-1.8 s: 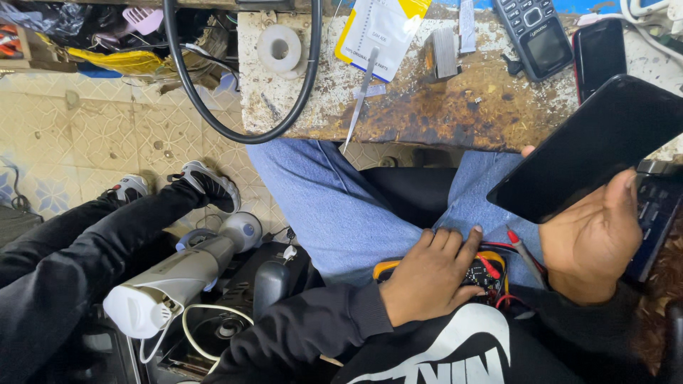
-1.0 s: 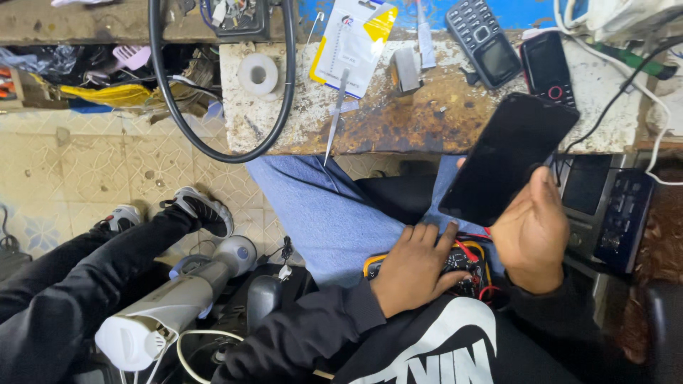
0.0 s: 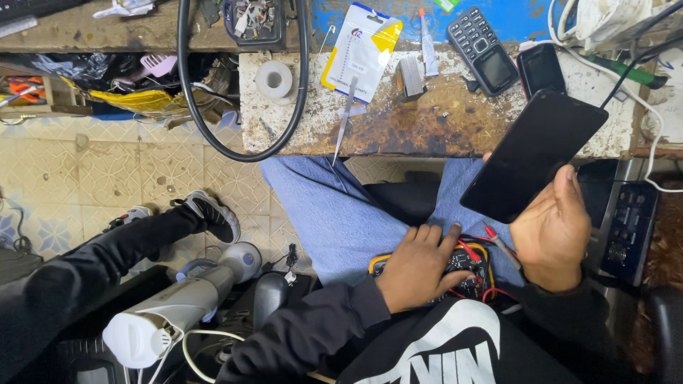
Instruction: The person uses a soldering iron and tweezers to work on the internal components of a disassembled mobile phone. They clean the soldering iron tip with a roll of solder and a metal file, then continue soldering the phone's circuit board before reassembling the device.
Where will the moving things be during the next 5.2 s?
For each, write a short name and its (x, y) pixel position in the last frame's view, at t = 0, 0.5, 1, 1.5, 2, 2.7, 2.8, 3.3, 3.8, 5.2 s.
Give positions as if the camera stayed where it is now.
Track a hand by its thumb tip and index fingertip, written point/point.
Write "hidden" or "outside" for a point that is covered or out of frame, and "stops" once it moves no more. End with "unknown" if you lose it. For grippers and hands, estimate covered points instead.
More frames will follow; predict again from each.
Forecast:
black Tecno smartphone: (534, 156) (550, 151) (532, 145) (521, 140) (520, 145) (517, 148) stops
left hand: (474, 274)/(459, 225) (473, 274)/(458, 224) (473, 275)/(456, 223) (469, 275)/(447, 222) stops
right hand: (568, 173)/(567, 186) (584, 170)/(573, 148) (561, 154)/(541, 137) (550, 144)/(529, 126) (549, 143)/(519, 134) (544, 144)/(516, 137) (544, 145)/(515, 137) (543, 147)/(519, 136) (546, 147)/(518, 138) (541, 145)/(524, 133)

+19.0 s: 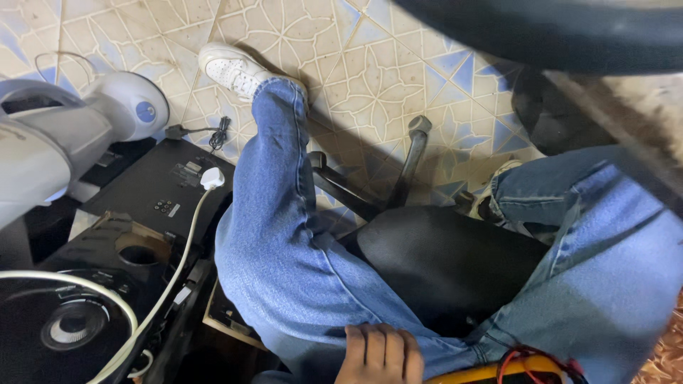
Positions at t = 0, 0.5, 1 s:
left hand: (402, 334)/(400, 334) (396, 332)/(394, 331) (388, 329)/(386, 330)

